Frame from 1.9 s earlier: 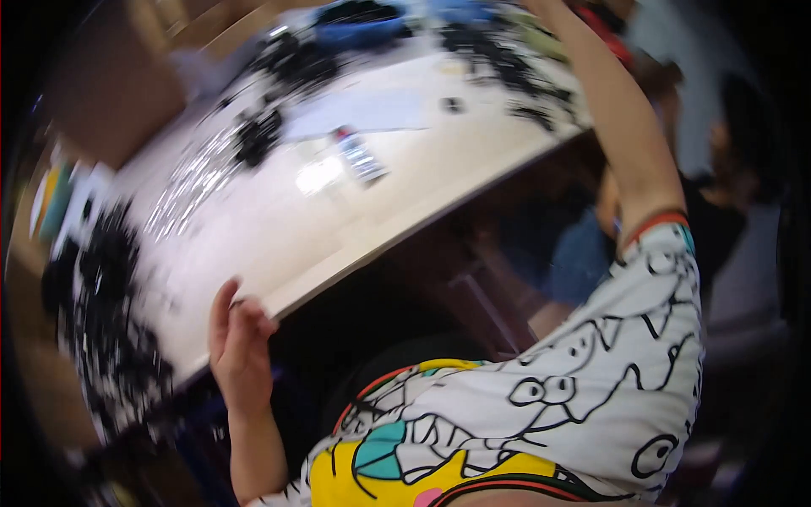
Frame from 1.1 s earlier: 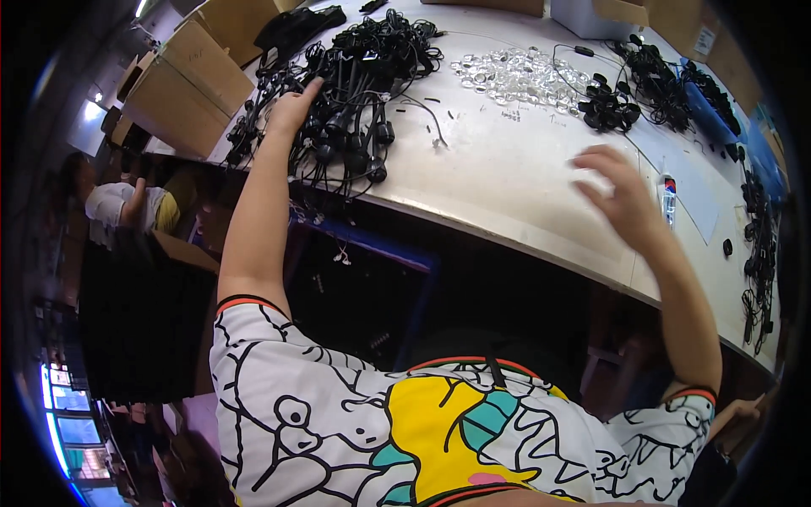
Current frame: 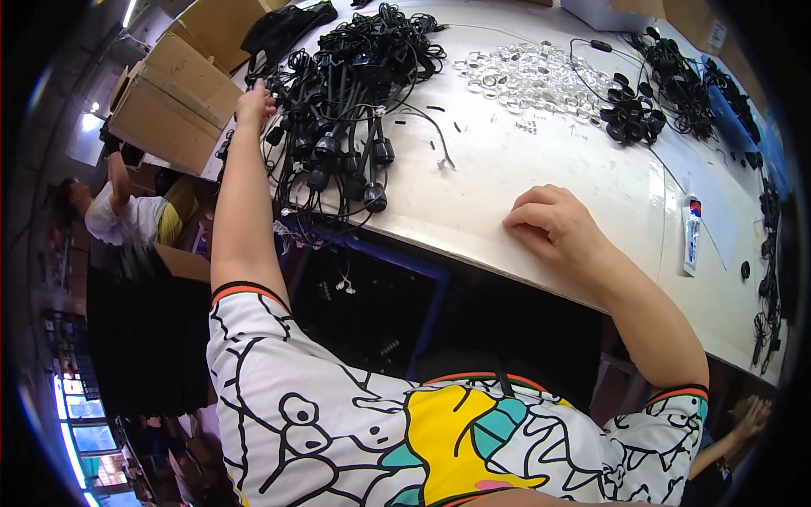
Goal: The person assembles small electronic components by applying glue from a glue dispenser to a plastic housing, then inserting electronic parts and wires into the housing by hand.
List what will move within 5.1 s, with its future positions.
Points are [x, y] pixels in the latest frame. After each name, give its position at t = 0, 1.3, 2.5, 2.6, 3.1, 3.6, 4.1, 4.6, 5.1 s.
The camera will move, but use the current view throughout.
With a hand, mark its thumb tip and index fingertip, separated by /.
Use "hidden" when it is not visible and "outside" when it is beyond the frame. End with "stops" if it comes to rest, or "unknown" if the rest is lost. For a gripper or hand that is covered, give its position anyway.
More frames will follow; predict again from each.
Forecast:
black gooseneck USB lamp with wired LED: [258, 68] [233, 43] [400, 167] [394, 179] [384, 172] [349, 162] [449, 306] [509, 198] [523, 319]
left hand: [262, 79]/[270, 95] [224, 52]/[232, 46] [313, 181]/[313, 151] [296, 174]/[296, 145] [271, 175]/[278, 167] [281, 166]/[277, 175] [326, 193]/[305, 156] [307, 201]/[288, 180] [431, 307]/[486, 257]
right hand: [522, 228]/[517, 225] [520, 232]/[513, 227] [471, 204]/[445, 137] [456, 218]/[443, 169] [426, 191]/[441, 189] [383, 188]/[392, 199] [437, 235]/[416, 248] [569, 245]/[561, 256] [562, 349]/[552, 352]

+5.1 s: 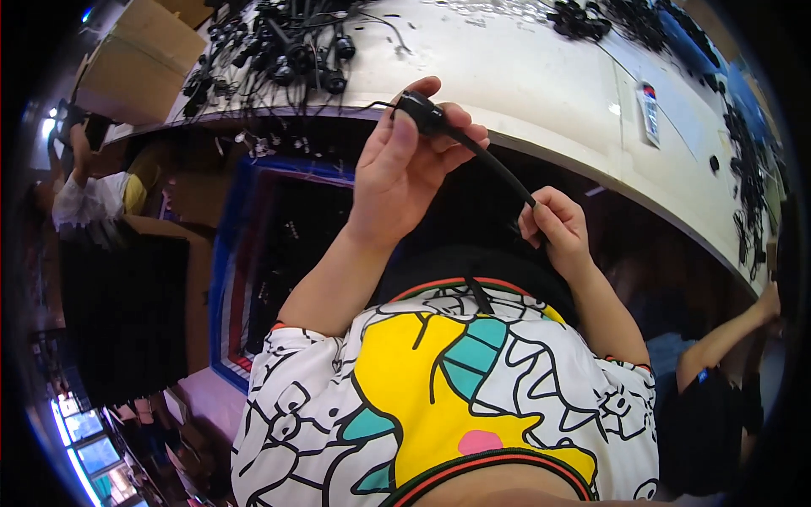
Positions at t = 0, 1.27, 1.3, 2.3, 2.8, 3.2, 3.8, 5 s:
black gooseneck USB lamp with wired LED: [484, 155] [464, 94] [468, 104] [512, 144] [530, 159] [544, 171] [536, 171] [535, 154]
left hand: [384, 114]/[435, 86] [471, 103]/[483, 63] [488, 123]/[494, 79] [530, 209]/[537, 174] [512, 161]/[510, 157] [528, 162]/[523, 163] [525, 166]/[517, 166] [527, 150]/[522, 153]
right hand: [534, 206]/[525, 214] [536, 210]/[532, 194] [540, 197]/[536, 177] [530, 165]/[525, 165] [549, 166]/[541, 172] [561, 155]/[550, 166] [551, 165]/[542, 177] [549, 171]/[545, 155]

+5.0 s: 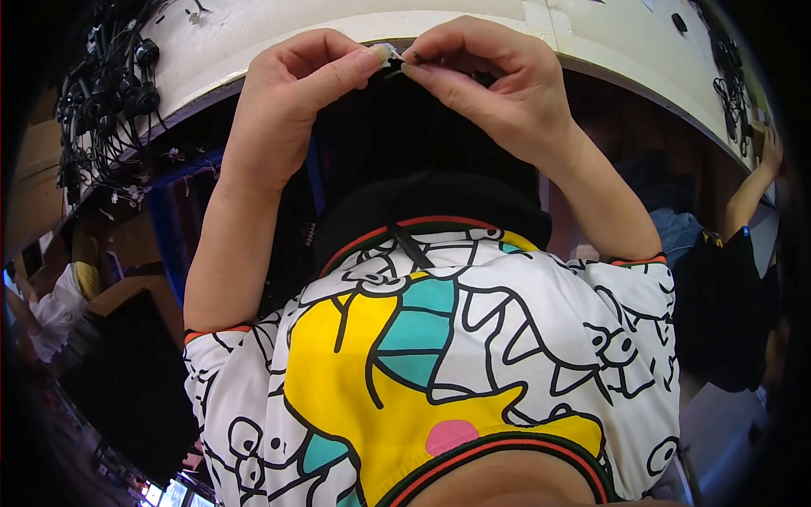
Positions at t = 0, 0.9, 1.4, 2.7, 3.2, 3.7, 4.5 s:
black gooseneck USB lamp with wired LED: [393, 62] [407, 63] [397, 49] [456, 58] [467, 38] [488, 48] [504, 39]
left hand: [374, 63]/[375, 68] [379, 59]/[391, 62] [359, 42]/[377, 40] [429, 49]/[442, 43] [454, 51]/[456, 44] [481, 62]/[483, 59] [501, 77]/[519, 82]
right hand: [426, 77]/[409, 57] [433, 69]/[412, 65] [422, 74]/[403, 65] [484, 84]/[483, 66] [488, 58]/[498, 40] [502, 63]/[509, 40] [524, 56]/[519, 56]

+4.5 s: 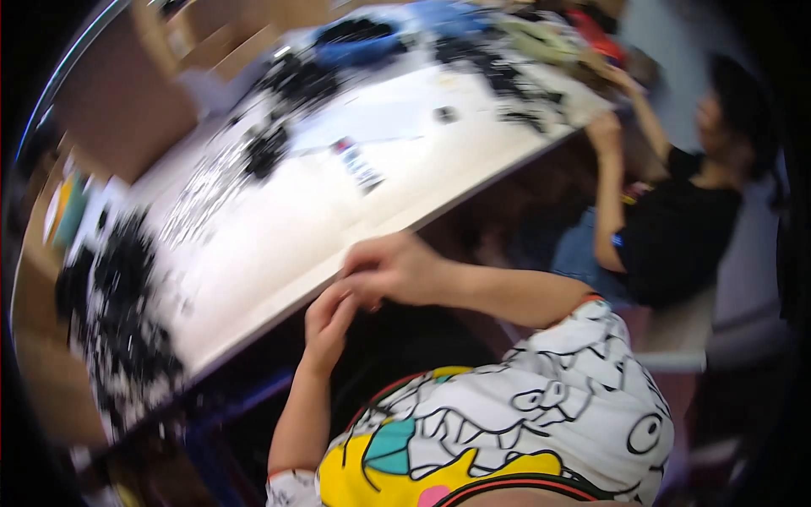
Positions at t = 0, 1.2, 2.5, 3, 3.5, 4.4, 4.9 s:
black gooseneck USB lamp with wired LED: [342, 278] [351, 262] [353, 294] [334, 285] [326, 290] [308, 299] [307, 281]
black scissors: hidden hidden hidden hidden hidden [460, 70] [286, 217]
left hand: [357, 297]/[371, 289] [348, 273]/[362, 274] [329, 316]/[341, 317] [339, 300]/[353, 304] [318, 307]/[328, 314] [305, 300]/[314, 306] [301, 281]/[315, 283]
right hand: [351, 285]/[351, 284] [445, 143]/[432, 137] [436, 429]/[358, 425] [339, 412]/[292, 393] [429, 82]/[393, 55] [450, 83]/[446, 49] [313, 245]/[297, 210]

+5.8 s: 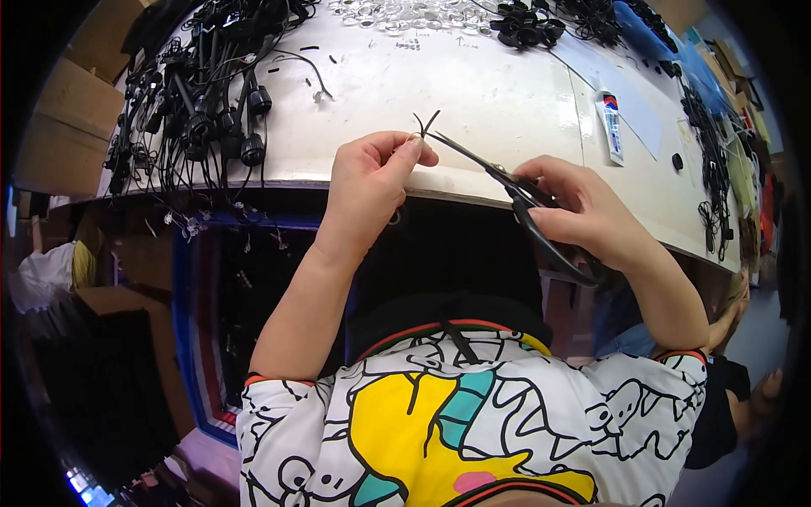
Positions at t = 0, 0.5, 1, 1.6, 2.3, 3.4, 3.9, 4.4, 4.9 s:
black gooseneck USB lamp with wired LED: [422, 137] [423, 138] [425, 135] [402, 137] [520, 258] [479, 249] [480, 254] [474, 256] [481, 270]
black scissors: [513, 188] [494, 174] [495, 169] [512, 126] [673, 145] [681, 153] stops
left hand: [418, 144]/[428, 153] [420, 147]/[431, 159] [423, 142]/[433, 151] [406, 144]/[416, 153] [518, 256]/[528, 263] [470, 259]/[473, 223] [469, 253]/[473, 242] [463, 256]/[462, 248] [470, 272]/[470, 267]
right hand: [534, 216]/[518, 194] [499, 183]/[484, 177] [498, 174]/[483, 169] [519, 134]/[504, 130] [677, 148]/[685, 147] [514, 252]/[503, 239] [506, 252]/[493, 261] [488, 262]/[485, 271] [494, 263]/[491, 275]

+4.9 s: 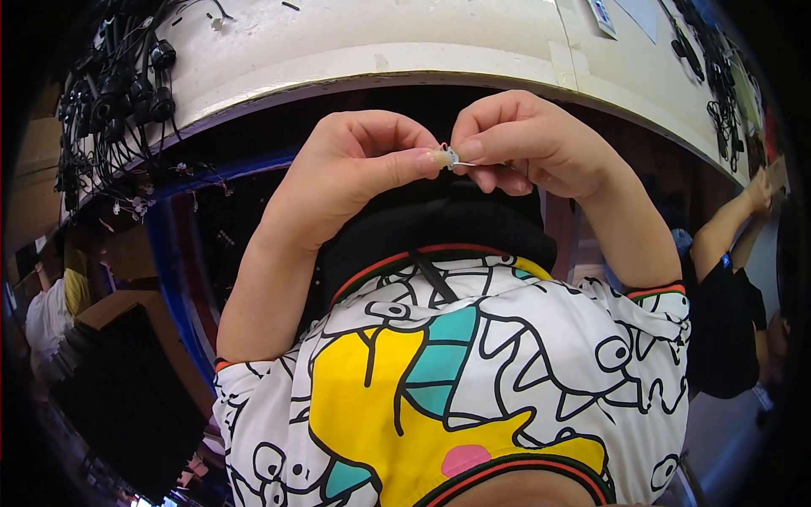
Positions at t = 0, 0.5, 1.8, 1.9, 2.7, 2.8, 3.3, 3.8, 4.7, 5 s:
black gooseneck USB lamp with wired LED: [450, 157] [447, 117] [433, 123] [434, 124] [436, 134] [397, 103] [331, 51] [346, 77] [326, 97] [379, 86]
glue tube with nozzle: [602, 14] [602, 14] [602, 14] [602, 14] [602, 14] [602, 14] [602, 14] outside [479, 17] [501, 16]
left hand: [435, 162]/[436, 156] [428, 116]/[434, 118] [417, 115]/[426, 124] [417, 118]/[426, 127] [439, 160]/[434, 118] [381, 122]/[396, 83] [382, 51]/[371, 39] [408, 88]/[392, 79] [384, 94]/[378, 78] [430, 102]/[422, 87]
right hand: [466, 145]/[466, 162] [474, 127]/[465, 115] [461, 136]/[445, 131] [459, 136]/[442, 134] [497, 41]/[474, 37] [517, 121]/[514, 112] outside outside [446, 91]/[450, 85] [490, 58]/[481, 68]

